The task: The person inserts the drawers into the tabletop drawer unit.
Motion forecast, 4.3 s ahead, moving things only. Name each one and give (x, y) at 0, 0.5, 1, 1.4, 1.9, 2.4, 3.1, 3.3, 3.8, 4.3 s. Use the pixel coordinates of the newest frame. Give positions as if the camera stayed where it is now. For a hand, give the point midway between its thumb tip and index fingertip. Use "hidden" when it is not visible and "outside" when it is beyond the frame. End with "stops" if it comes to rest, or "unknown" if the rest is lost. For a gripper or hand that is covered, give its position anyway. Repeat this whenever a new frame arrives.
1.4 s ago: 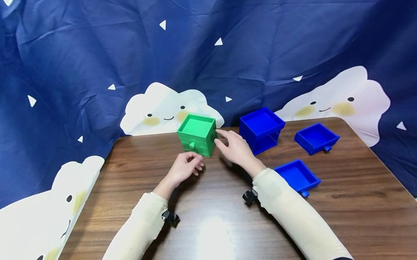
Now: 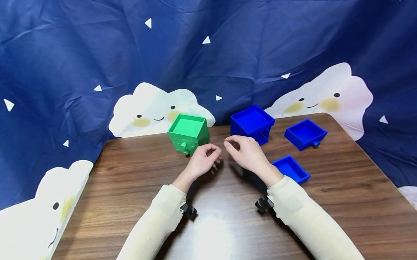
left hand: (225, 151) (227, 146) (232, 142) (235, 138) (239, 132) (241, 127) (244, 123) stops
right hand: (229, 142) (233, 142) (240, 143) (246, 144) (253, 145) (260, 149) (275, 154) (279, 156) (287, 160) (296, 166)

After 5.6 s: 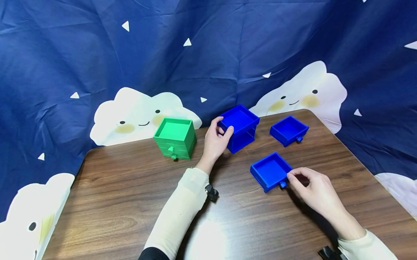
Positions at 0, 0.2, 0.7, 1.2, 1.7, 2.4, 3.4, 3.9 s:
small blue drawer with knob: (272, 172) (272, 172) (272, 172) (272, 172) (272, 172) (272, 170) (269, 164) (267, 161)
right hand: (293, 175) (293, 178) (290, 181) (286, 184) (287, 185) (287, 181) (284, 174) (282, 171)

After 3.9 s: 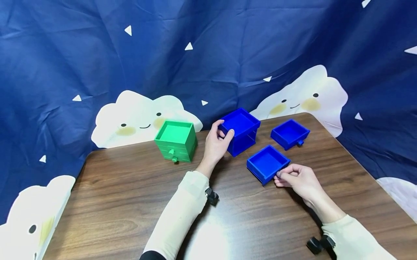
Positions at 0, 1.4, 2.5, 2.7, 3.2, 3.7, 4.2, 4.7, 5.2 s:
small blue drawer with knob: (268, 164) (260, 157) (254, 153) (254, 153) (252, 151) (251, 150) (249, 148) (247, 147) (245, 146)
right hand: (282, 174) (274, 166) (268, 162) (267, 161) (265, 160) (263, 158) (262, 157) (258, 155) (256, 152)

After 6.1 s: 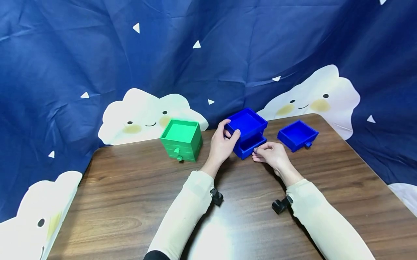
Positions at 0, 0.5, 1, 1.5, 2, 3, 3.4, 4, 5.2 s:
right hand: (259, 150) (258, 149) (257, 148) (258, 148) (264, 149) (274, 152) (278, 152) (287, 151) (309, 147)

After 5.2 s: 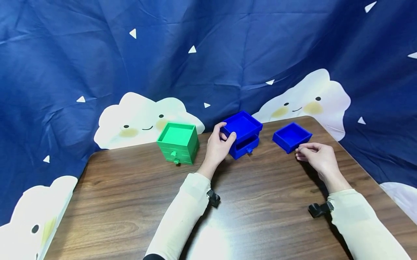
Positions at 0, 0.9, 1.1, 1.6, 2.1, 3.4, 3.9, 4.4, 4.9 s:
right hand: (303, 148) (310, 146) (312, 145) (308, 145) (305, 146) (306, 148) (304, 151) stops

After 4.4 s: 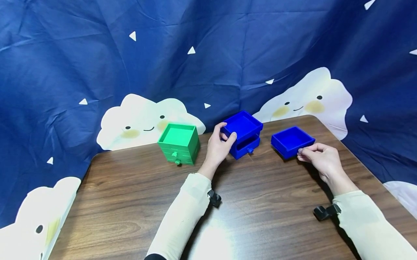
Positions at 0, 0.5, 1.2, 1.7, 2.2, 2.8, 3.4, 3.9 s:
small blue drawer with knob: (293, 142) (289, 142) (283, 144) (279, 145) (273, 146) (268, 147) (264, 147) (260, 147)
right hand: (305, 151) (302, 151) (297, 153) (292, 154) (287, 156) (282, 157) (277, 156) (274, 157)

